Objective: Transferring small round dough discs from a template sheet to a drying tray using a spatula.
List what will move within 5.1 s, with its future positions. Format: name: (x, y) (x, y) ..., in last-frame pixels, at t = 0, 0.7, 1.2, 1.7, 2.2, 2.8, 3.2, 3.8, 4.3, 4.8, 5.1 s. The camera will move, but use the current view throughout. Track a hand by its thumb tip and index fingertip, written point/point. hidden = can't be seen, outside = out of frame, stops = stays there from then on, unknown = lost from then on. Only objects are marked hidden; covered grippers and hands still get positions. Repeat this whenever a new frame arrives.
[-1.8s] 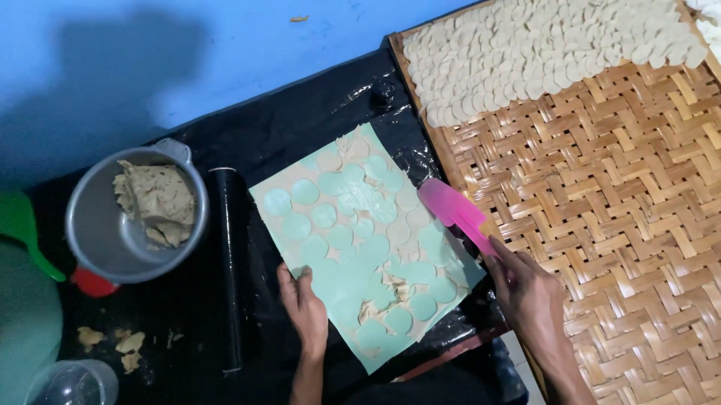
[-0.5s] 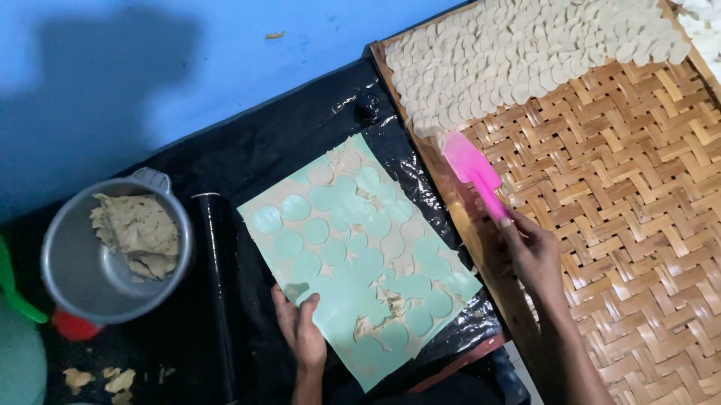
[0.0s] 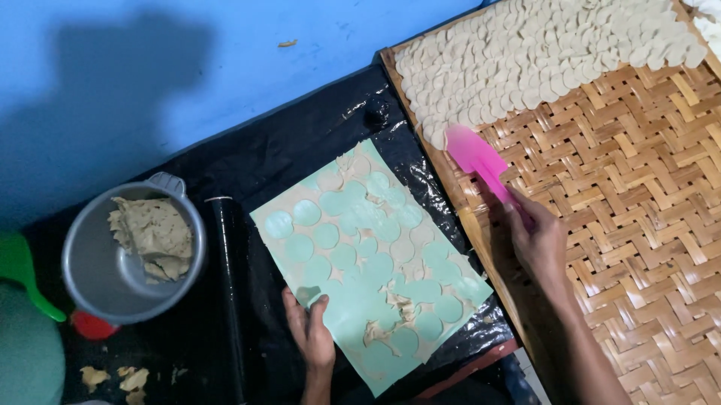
pink spatula: (480, 160) (433, 185) (396, 161) (400, 190) (402, 188) (400, 189) (426, 168) (415, 169) (414, 169) (412, 191) (416, 176)
mint green template sheet: (370, 264) (365, 240) (371, 239) (374, 242) stops
round dough disc: (357, 166) (357, 166) (357, 166) (357, 166) (357, 166) (357, 166) (357, 166) (387, 147) (389, 144) (377, 169) (381, 160)
left hand: (323, 297)/(307, 278) (290, 234)/(299, 254) (287, 225)/(289, 225) (293, 227)/(293, 225) stops
right hand: (506, 209)/(511, 189) (471, 234)/(468, 208) (445, 213)/(433, 182) (464, 252)/(439, 218) (461, 236)/(438, 204) (464, 253)/(437, 212) (457, 218)/(456, 193) (446, 211)/(445, 193) (452, 221)/(441, 209) (467, 241)/(451, 226) (458, 220)/(449, 203)

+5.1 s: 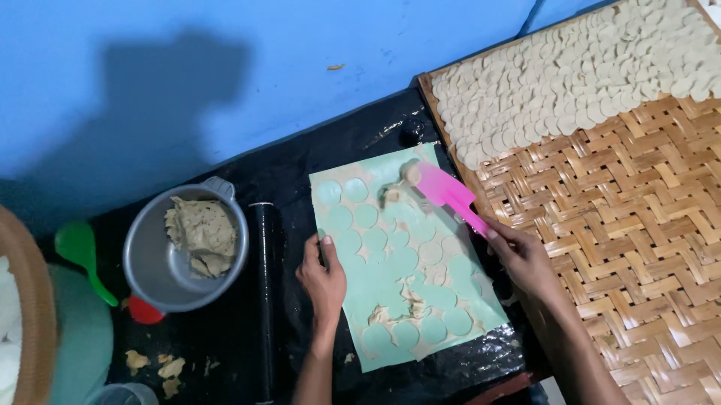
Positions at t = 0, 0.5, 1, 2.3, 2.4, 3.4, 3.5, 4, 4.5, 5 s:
pink spatula: (447, 191) (450, 184) (443, 206) (457, 194) (454, 190) (465, 193) (458, 194) (446, 186) (478, 209) (470, 212)
round dough disc: (412, 174) (405, 194) (405, 194) (423, 173) (421, 170) (436, 167) (424, 170) (414, 163) (440, 193) (434, 192)
right hand: (489, 238)/(480, 220) (493, 241)/(490, 214) (486, 253)/(480, 228) (489, 244)/(492, 226) (486, 240)/(490, 222) (512, 252)/(500, 237) (503, 250)/(490, 235) (487, 240)/(476, 225) (513, 266)/(513, 241) (522, 264)/(516, 249)

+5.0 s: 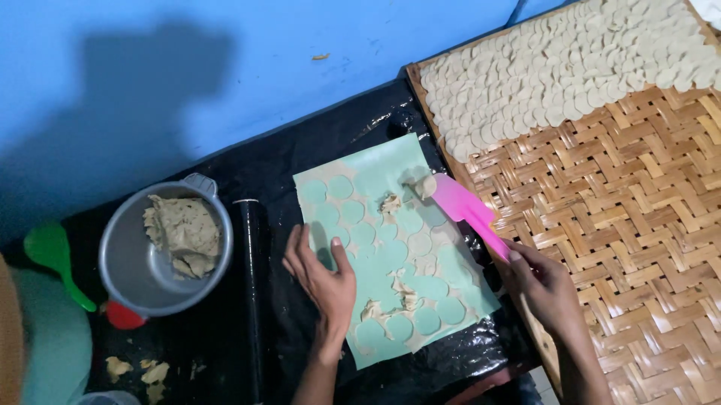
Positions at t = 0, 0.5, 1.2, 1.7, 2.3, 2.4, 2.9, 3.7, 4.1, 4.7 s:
pink spatula: (463, 207) (463, 212) (511, 184) (505, 188) (522, 181) (488, 207) (458, 227) (449, 242) (443, 247) (436, 240)
mint green template sheet: (393, 250) (397, 250) (397, 250) (397, 250) (394, 243) (391, 241) (381, 223) (372, 227) stops
round dough disc: (428, 187) (428, 187) (486, 152) (478, 162) (461, 163) stops
left hand: (334, 240)/(307, 225) (421, 196)/(416, 183) (422, 208)/(409, 184) (402, 215)/(391, 193) (307, 244)/(300, 234) (304, 234)/(302, 231) (320, 250)/(309, 222) (313, 257)/(301, 223) (312, 258)/(300, 226) (311, 263)/(299, 226)
right hand: (515, 258)/(509, 244) (520, 266)/(504, 255) (540, 249)/(531, 236) (537, 240)/(534, 226) (543, 259)/(547, 227) (521, 272)/(524, 244) (489, 295)/(488, 272) (490, 298)/(489, 274) (490, 303)/(486, 275) (489, 295)/(480, 276)

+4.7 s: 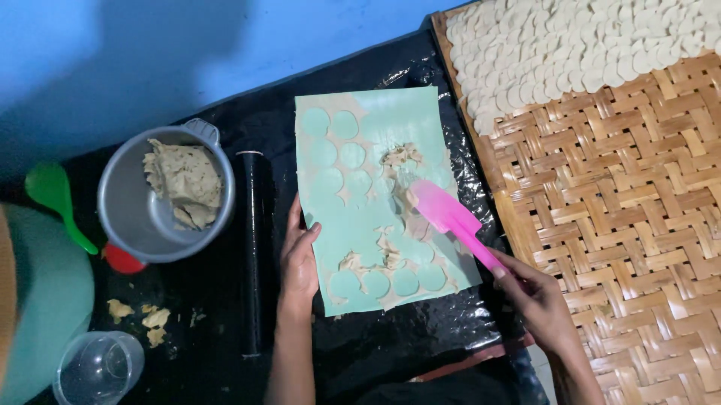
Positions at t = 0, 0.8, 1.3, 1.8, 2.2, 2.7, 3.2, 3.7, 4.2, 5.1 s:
pink spatula: (447, 214) (447, 205) (441, 206) (441, 210) (420, 242) (438, 229) (430, 238) (468, 211) (467, 210) (481, 191)
right hand: (498, 274)/(490, 254) (493, 254)/(491, 236) (496, 261)/(493, 233) (495, 263)/(490, 237) (502, 292)/(479, 263) (509, 286)/(502, 254) (505, 308)/(488, 276) (525, 277)/(525, 261) (529, 274)/(527, 258) (532, 257)/(536, 241)

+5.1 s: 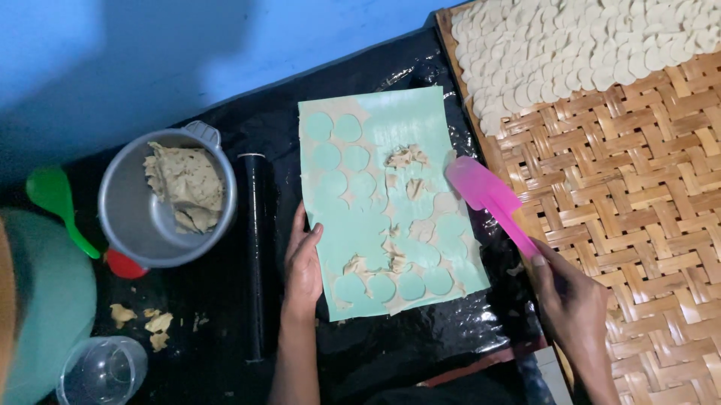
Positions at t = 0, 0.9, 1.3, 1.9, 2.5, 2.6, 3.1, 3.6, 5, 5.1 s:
pink spatula: (486, 191) (493, 219) (484, 220) (530, 173) (542, 144) (550, 143) (467, 201) (478, 225) (451, 162) (439, 159)
mint green template sheet: (390, 201) (389, 200) (389, 203) (387, 204) (388, 205) (387, 204) (360, 184) (361, 181) (369, 193) (371, 192)
round dough disc: (446, 204) (446, 204) (446, 203) (494, 142) (489, 122) stops
left hand: (320, 225)/(313, 195) (320, 225)/(313, 194) (319, 226)/(314, 195) (319, 226)/(313, 196) (315, 224)/(320, 200) (309, 220)/(318, 203) (280, 197)/(296, 181) (285, 196)/(297, 183) (313, 212)/(287, 189) (313, 213)/(287, 189)
right hand: (538, 258)/(542, 242) (553, 289)/(555, 268) (543, 284)/(546, 266) (574, 251)/(562, 240) (578, 219)/(584, 195) (577, 220)/(587, 206) (519, 264)/(519, 239) (524, 287)/(525, 260) (491, 205)/(500, 221) (488, 209)/(495, 216)

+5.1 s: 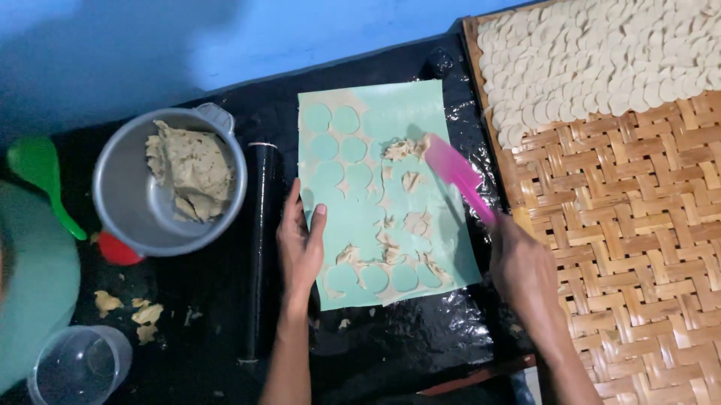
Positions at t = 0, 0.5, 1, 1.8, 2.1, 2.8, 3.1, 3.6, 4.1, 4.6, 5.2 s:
pink spatula: (454, 168) (486, 232) (437, 265) (428, 204) (404, 272) (420, 203) (444, 237) (462, 217) (407, 221) (460, 165) (419, 121)
mint green template sheet: (384, 194) (382, 190) (377, 179) (376, 180) (376, 179) (379, 178) (379, 180) (383, 181) (383, 184) (384, 190) (371, 215)
clump of dough scraps: (379, 250) (379, 250) (381, 240) (384, 200) (383, 201) (382, 202) (383, 196) (385, 201) (375, 193) (373, 219) (373, 219)
left hand: (323, 209)/(297, 180) (343, 266)/(299, 232) (346, 302)/(320, 281) (334, 297)/(324, 277) (322, 293)/(321, 276) (311, 292)/(333, 279) (317, 288)/(332, 272) (326, 289)/(331, 271) (330, 288)/(333, 272) (339, 290)/(329, 271) (310, 304)/(292, 275)
right hand: (498, 223)/(502, 231) (535, 307)/(534, 274) (477, 334)/(475, 302) (491, 277)/(471, 240) (485, 304)/(466, 275) (475, 263)/(472, 245) (516, 283)/(503, 285) (521, 275)/(517, 257) (470, 261)/(470, 267) (505, 225)/(502, 209) (467, 164)/(466, 147)

